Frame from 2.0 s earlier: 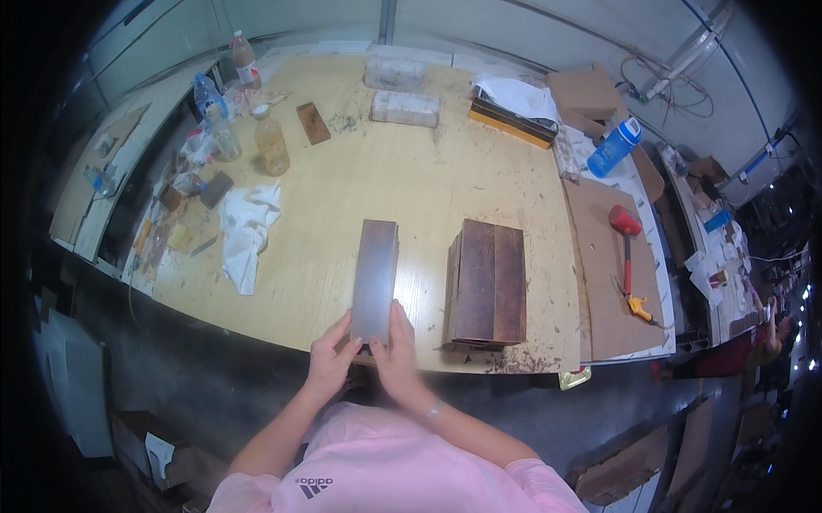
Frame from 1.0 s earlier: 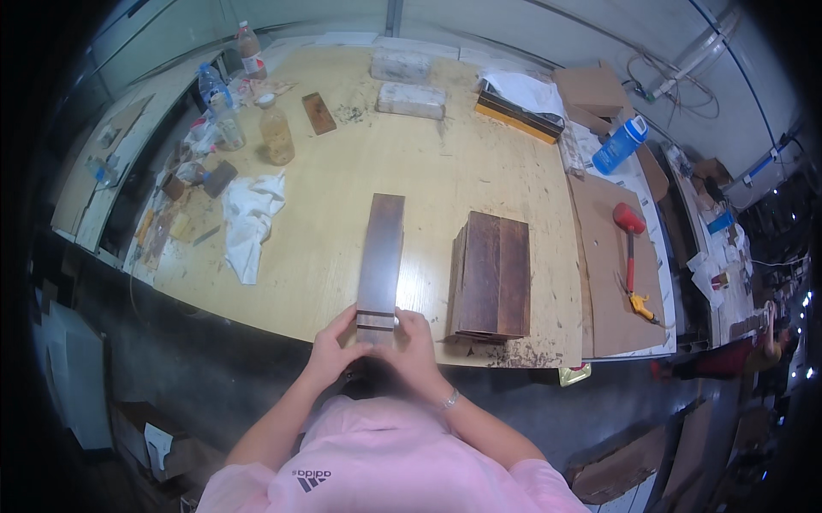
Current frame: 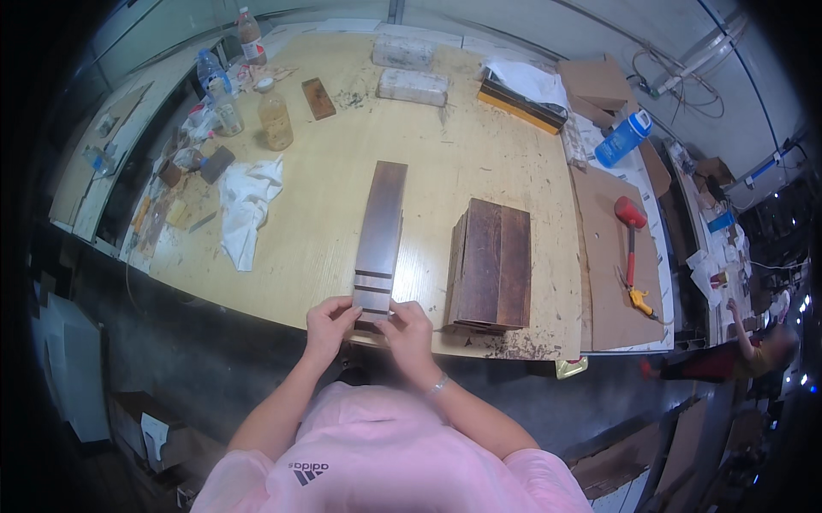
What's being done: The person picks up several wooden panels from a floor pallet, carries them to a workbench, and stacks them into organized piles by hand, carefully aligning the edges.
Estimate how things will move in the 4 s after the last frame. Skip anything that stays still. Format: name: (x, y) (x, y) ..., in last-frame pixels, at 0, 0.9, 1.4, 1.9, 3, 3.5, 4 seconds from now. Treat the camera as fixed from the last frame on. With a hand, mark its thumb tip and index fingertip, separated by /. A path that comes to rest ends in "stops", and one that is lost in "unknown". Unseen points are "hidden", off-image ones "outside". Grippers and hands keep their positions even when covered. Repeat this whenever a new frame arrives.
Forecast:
left hand: (357, 312)/(357, 301) (361, 316)/(357, 310) (361, 322)/(358, 311) (363, 332)/(360, 309) (367, 322)/(358, 285) (397, 337)/(396, 305) (444, 327)/(441, 288)
right hand: (380, 322)/(388, 300) (383, 320)/(391, 306) (381, 326)/(390, 312) (381, 333)/(389, 315) (382, 318)/(396, 294) (424, 349)/(435, 335) (476, 344)/(492, 335)

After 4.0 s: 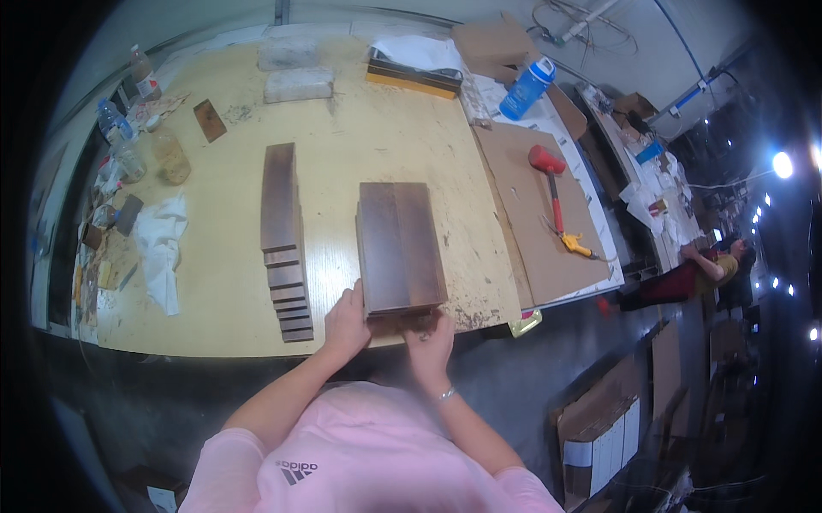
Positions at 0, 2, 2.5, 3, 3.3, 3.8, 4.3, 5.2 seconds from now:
stack of brown wooden panels: (283, 237) (283, 237) (283, 237) (283, 237) (283, 237) (283, 237) (279, 237) (206, 227)
stack of brown wooden panels: (381, 253) (349, 249) (348, 244) (347, 242) (343, 239) (344, 238) (318, 237) (225, 230)
left hand: (373, 319)/(358, 281) (344, 320)/(335, 294) (345, 311)/(333, 291) (338, 300)/(331, 291) (339, 306)/(324, 291) (251, 300)/(253, 290) (268, 288)/(285, 277) (178, 264)/(196, 262)
right hand: (409, 328)/(423, 316) (371, 314)/(370, 283) (371, 304)/(369, 282) (369, 296)/(368, 281) (368, 296)/(376, 273) (376, 259)/(354, 256) (340, 252)/(331, 251) (251, 246)/(250, 244)

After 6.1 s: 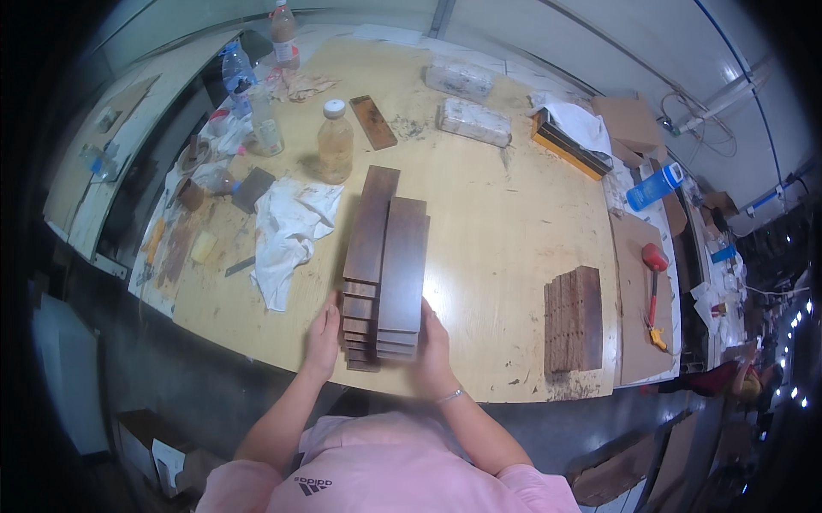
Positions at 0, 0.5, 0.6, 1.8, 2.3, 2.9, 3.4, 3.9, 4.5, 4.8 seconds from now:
stack of brown wooden panels: (403, 278) (403, 274) (401, 274) (411, 269) (429, 278) (429, 274) (425, 268) (422, 268) stops
left hand: (331, 306)/(342, 297) (389, 348)/(381, 320) (383, 347)/(374, 321) (426, 364)/(407, 330) (417, 367)/(405, 336) (410, 351)/(401, 325) (412, 353)/(404, 325) (411, 354)/(398, 326) (411, 353)/(399, 347) (406, 350)/(394, 345)
right hand: (428, 313)/(418, 299) (415, 341)/(425, 306) (417, 342)/(429, 306) (431, 349)/(424, 320) (430, 361)/(431, 331) (428, 355)/(441, 323) (425, 351)/(436, 324) (425, 350)/(436, 323) (423, 351)/(432, 332) (420, 349)/(432, 329)

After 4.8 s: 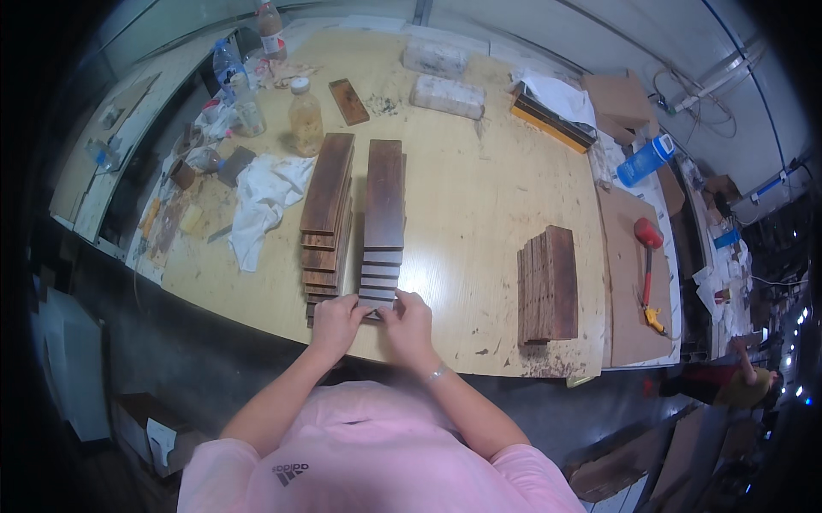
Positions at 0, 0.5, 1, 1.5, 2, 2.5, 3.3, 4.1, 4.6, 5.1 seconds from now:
stack of brown wooden panels: (548, 285) (548, 285) (548, 285) (548, 285) (548, 285) (548, 285) (548, 285) (504, 275) (508, 276) (513, 277)
left hand: (366, 311)/(355, 305) (373, 316)/(361, 307) (370, 321)/(360, 311) (368, 316)/(354, 310) (320, 314)/(318, 301) (375, 208)/(363, 196) (474, 329)/(477, 307) (503, 311)/(496, 293) (584, 444)/(591, 419) (573, 442)/(582, 414)
right hand: (381, 311)/(395, 291) (383, 319)/(386, 308) (381, 321)/(392, 315) (382, 318)/(389, 313) (383, 312)/(387, 296) (400, 223)/(408, 212) (594, 343)/(586, 329) (517, 292)/(498, 284) (522, 296)/(506, 288) (521, 299)/(508, 291)

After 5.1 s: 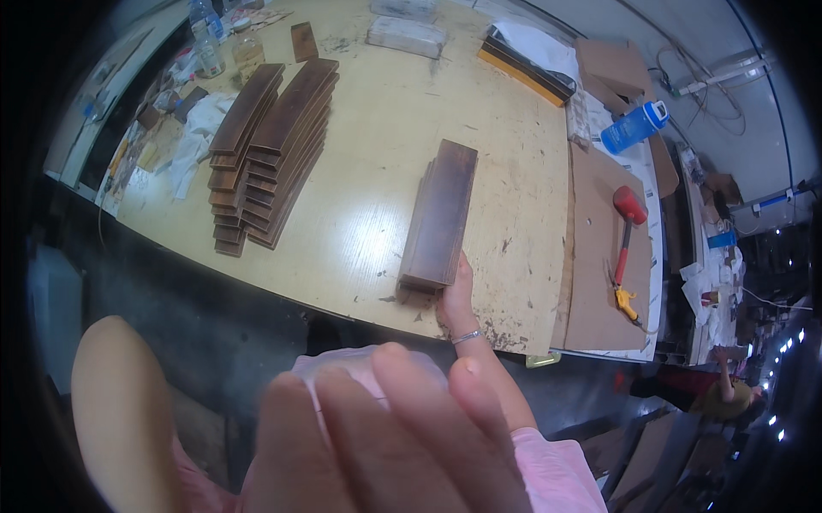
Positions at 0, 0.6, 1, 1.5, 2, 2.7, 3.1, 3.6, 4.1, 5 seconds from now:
stack of brown wooden panels: (437, 217) (432, 215) (401, 202) (375, 186) (369, 176) (370, 166) (373, 165) (376, 166) (376, 162) (378, 158)
left hand: (414, 439)/(436, 399) (373, 228)/(369, 210) (366, 231)/(384, 235) (341, 218)/(360, 215) (331, 237)/(329, 207) (342, 234)/(337, 204) (346, 233)/(340, 207) (346, 236)/(342, 216) (348, 235)/(341, 210) (352, 244)/(347, 223)
right hand: (450, 248)/(438, 237) (443, 234)/(424, 229) (419, 220)/(399, 212) (393, 203)/(379, 194) (396, 223)/(404, 202) (369, 239)/(381, 212) (370, 237)/(381, 214) (371, 241)/(377, 224) (369, 243)/(378, 229) (373, 242)/(383, 238)

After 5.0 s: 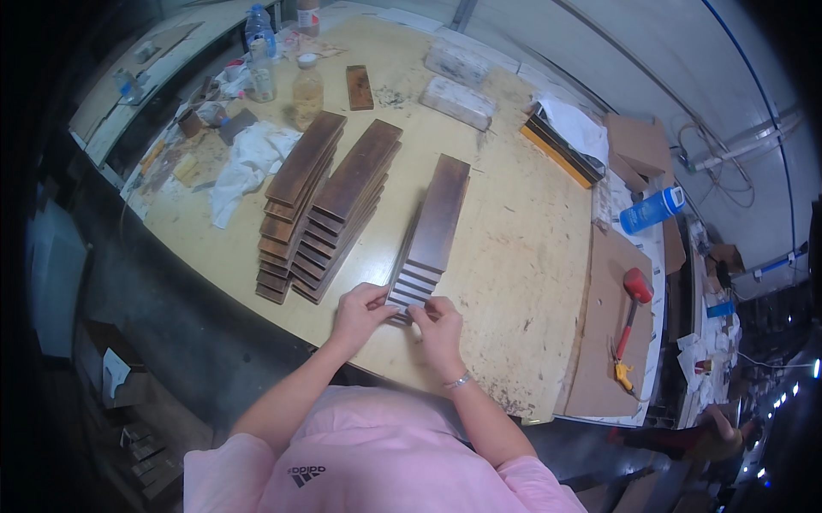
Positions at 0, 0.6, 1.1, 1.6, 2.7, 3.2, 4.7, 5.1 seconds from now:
stack of brown wooden panels: (292, 200) (292, 200) (292, 200) (292, 200) (295, 200) (299, 201) (290, 240) (290, 239)
stack of brown wooden panels: (342, 206) (342, 206) (342, 206) (342, 206) (345, 209) (352, 209) (322, 255) (317, 255)
stack of brown wooden panels: (429, 235) (429, 233) (429, 233) (430, 234) (406, 282) stops
left hand: (392, 309)/(389, 289) (392, 305)/(386, 288) (388, 315)/(385, 291) (388, 318)/(385, 293) (292, 303)/(267, 260) (290, 291)/(264, 251) (267, 335)/(248, 296) (287, 356)/(288, 325)
right hand: (411, 309)/(420, 306) (408, 309)/(416, 313) (402, 318)/(412, 312) (401, 321)/(410, 314) (308, 294)/(348, 265) (314, 287)/(355, 271) (294, 334)/(338, 322) (308, 348)/(325, 330)

